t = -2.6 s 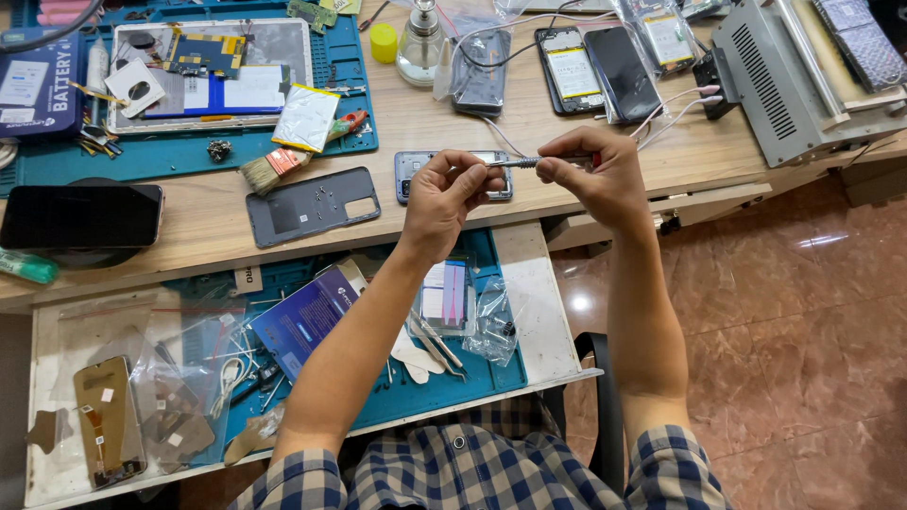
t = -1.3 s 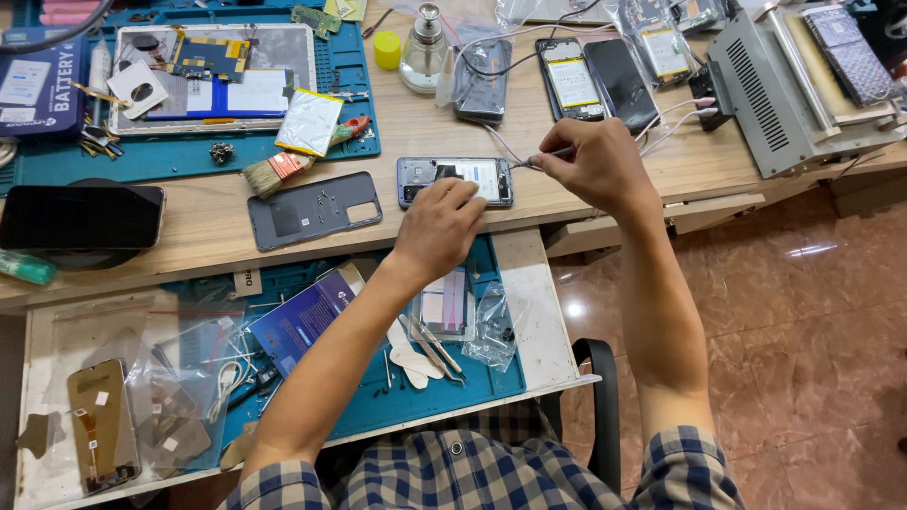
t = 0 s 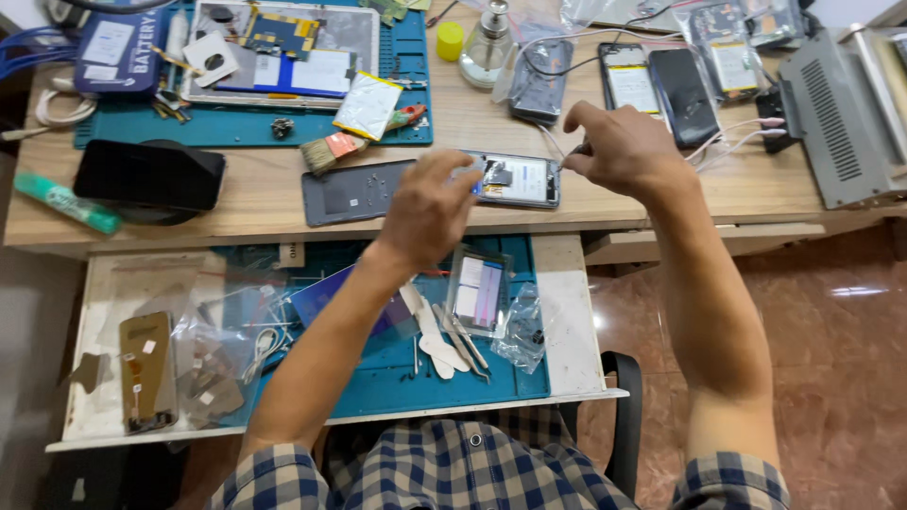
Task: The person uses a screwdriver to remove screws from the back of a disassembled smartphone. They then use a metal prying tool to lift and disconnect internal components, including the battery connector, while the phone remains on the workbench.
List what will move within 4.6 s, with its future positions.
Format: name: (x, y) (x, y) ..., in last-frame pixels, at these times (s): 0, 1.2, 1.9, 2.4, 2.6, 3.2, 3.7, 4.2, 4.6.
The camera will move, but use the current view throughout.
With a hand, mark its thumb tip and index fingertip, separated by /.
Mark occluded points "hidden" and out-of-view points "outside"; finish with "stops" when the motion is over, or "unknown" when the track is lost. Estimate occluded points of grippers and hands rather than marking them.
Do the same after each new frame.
silver precision screwdriver with red end: (578, 153) (575, 159) (584, 151) (588, 155) (596, 182) (609, 217) (613, 197) (597, 198) (595, 197)
left hand: (472, 192)/(481, 176) (363, 169)/(360, 171) (417, 189)/(423, 182) (516, 207)/(503, 188) (516, 185)/(498, 162) (541, 208)/(523, 175) (541, 217)/(534, 183) (521, 207)/(529, 201) (522, 209)/(530, 202)
right hand: (570, 161)/(574, 133) (560, 137)/(603, 158) (563, 157)/(587, 137) (575, 155)/(595, 151) (587, 188)/(591, 172) (596, 224)/(605, 213) (607, 199)/(609, 187) (591, 206)/(588, 192) (588, 204)/(585, 193)

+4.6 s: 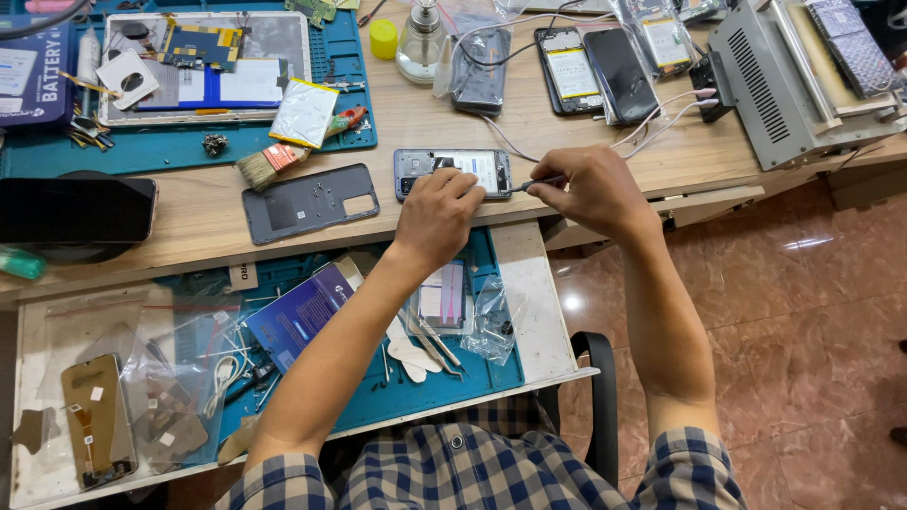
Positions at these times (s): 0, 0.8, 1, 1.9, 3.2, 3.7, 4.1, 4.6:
left hand: (473, 203)/(481, 195) (495, 196)/(487, 182) (503, 189)/(503, 190) (498, 211)/(499, 205) (481, 175)/(481, 172) (491, 185)/(490, 171) (459, 203)/(478, 187) (478, 206)/(476, 195)
right hand: (535, 190)/(531, 180) (539, 188)/(533, 178) (545, 192)/(541, 178) (544, 204)/(545, 190) (538, 190)/(545, 171) (542, 184)/(548, 170) (542, 189)/(541, 177) (534, 191)/(534, 180)

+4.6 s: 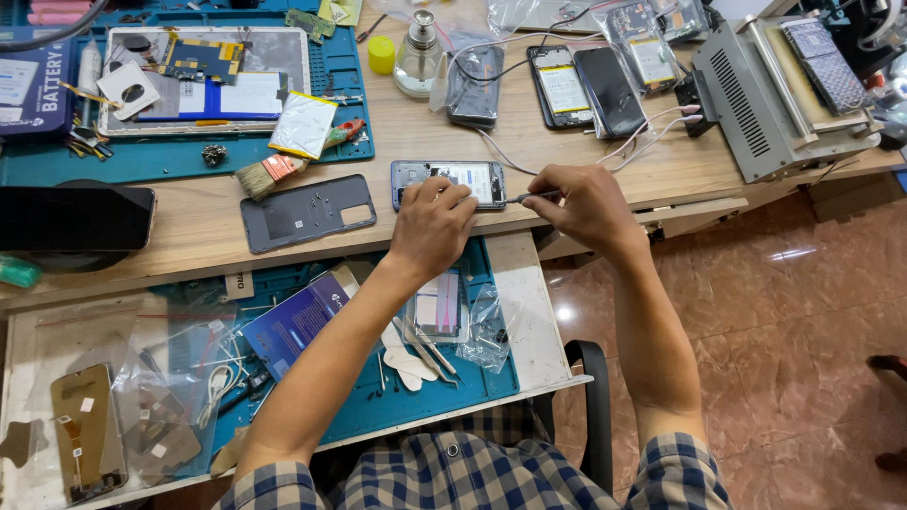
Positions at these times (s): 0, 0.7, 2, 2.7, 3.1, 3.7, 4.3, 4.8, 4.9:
silver precision screwdriver with red end: (539, 197) (536, 196) (517, 195) (521, 189) stops
left hand: (474, 217)/(472, 206) (476, 216)/(473, 205) (477, 216)/(475, 205) (301, 210)/(295, 207) (320, 220)/(312, 221) (332, 200)/(323, 207) (406, 231)/(398, 215) (455, 232)/(448, 223) (463, 227)/(453, 217)
right hand: (529, 202)/(529, 192) (526, 201)/(526, 191) (512, 194)/(525, 195) (513, 191)/(520, 181) (511, 202)/(509, 172) (503, 193)/(524, 182) (515, 197)/(531, 185) stops

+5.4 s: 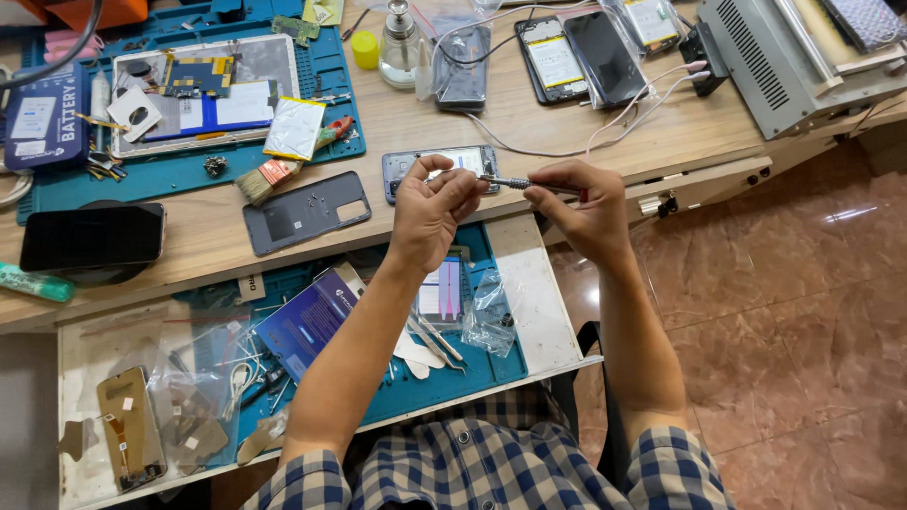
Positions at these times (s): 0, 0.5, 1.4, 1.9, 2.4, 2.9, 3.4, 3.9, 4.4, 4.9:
silver precision screwdriver with red end: (533, 186) (539, 191) (546, 175) (537, 173) (530, 169) (519, 168) (512, 163) (506, 165) (514, 162) (513, 159)
left hand: (467, 176)/(451, 162) (472, 180)/(454, 165) (462, 196)/(462, 177) (468, 200)/(470, 195) (470, 199)/(472, 193) (472, 200)/(473, 192) (469, 209)/(471, 191) (312, 208)/(307, 203) (329, 206)/(318, 209) (328, 184)/(321, 187)
right hand: (527, 190)/(530, 173) (526, 195)/(534, 182) (538, 180)/(535, 168) (528, 179)/(526, 168) (526, 178)/(523, 168) (512, 170)/(521, 166) (504, 169)/(514, 159) (499, 165)/(517, 156) (507, 175)/(517, 158) (506, 177)/(502, 145)

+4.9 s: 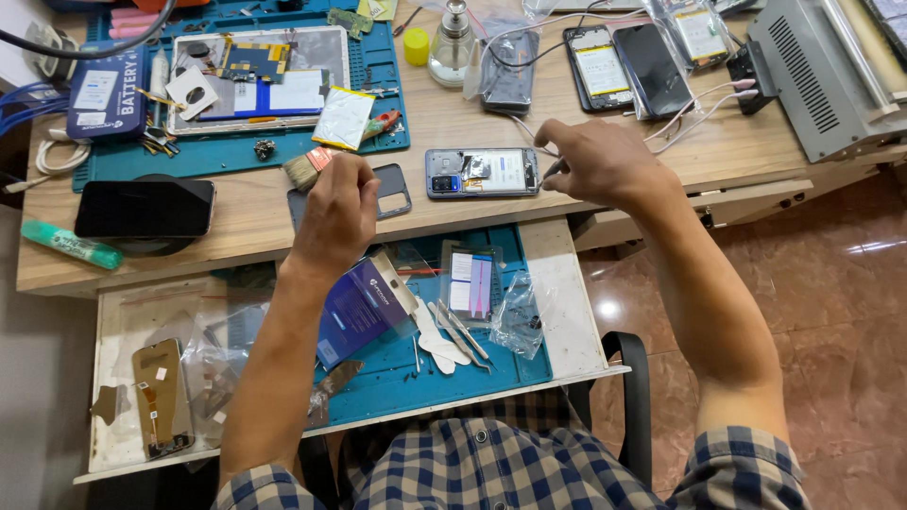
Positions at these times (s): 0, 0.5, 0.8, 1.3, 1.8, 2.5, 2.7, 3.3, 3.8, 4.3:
silver precision screwdriver with red end: (556, 169) (554, 175) (568, 154) (580, 172) (581, 172) (571, 172) (577, 156) (559, 134) (554, 136) (545, 141)
left hand: (376, 180)/(370, 183) (428, 200)/(426, 198) (477, 185)/(470, 174) (514, 161)/(499, 147) (516, 158)/(498, 146) (475, 139)/(493, 141) (506, 170)/(494, 153) (506, 199)/(507, 188) stops
right hand: (548, 186)/(546, 154) (549, 179)/(560, 168) (554, 158)/(553, 148) (571, 176)/(574, 162) (571, 169)/(579, 160) (563, 169)/(572, 160) (569, 155)/(580, 141) (555, 136)/(557, 128) (551, 139)/(551, 132) (533, 138)/(558, 135)

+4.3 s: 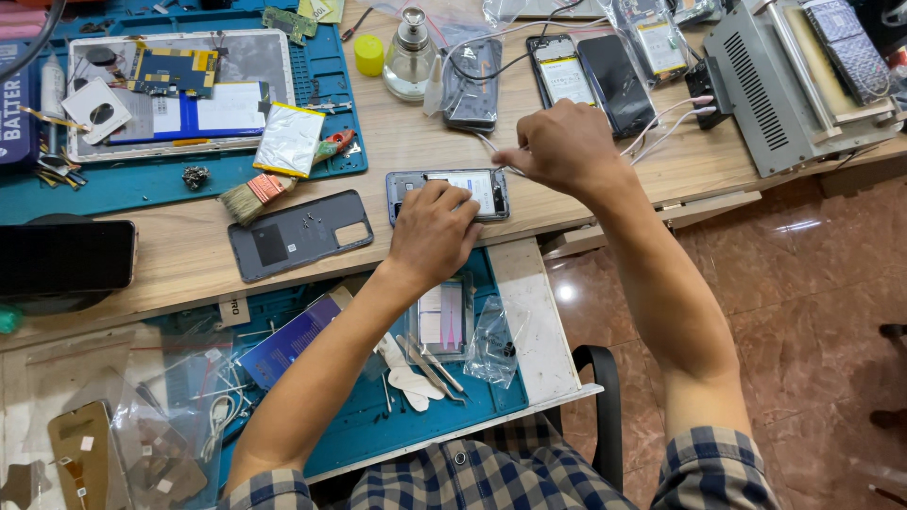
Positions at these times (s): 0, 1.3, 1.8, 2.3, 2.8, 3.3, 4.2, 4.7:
silver precision screwdriver with red end: (513, 159) (510, 157) (505, 159) (520, 141) (556, 185) (551, 187) (533, 155) (530, 156)
left hand: (477, 224)/(476, 208) (316, 219)/(313, 220) (313, 206)/(306, 204) (409, 202)/(414, 198) (483, 176)/(466, 157) (487, 183)/(465, 157) (483, 226)/(482, 215) (482, 229)/(481, 215)
right hand: (502, 157)/(527, 153) (507, 159)/(524, 149) (497, 158)/(523, 147) (507, 143)/(516, 139) (550, 187)/(560, 176) (546, 190)/(557, 178) (534, 154)/(533, 148) (526, 157)/(529, 148)

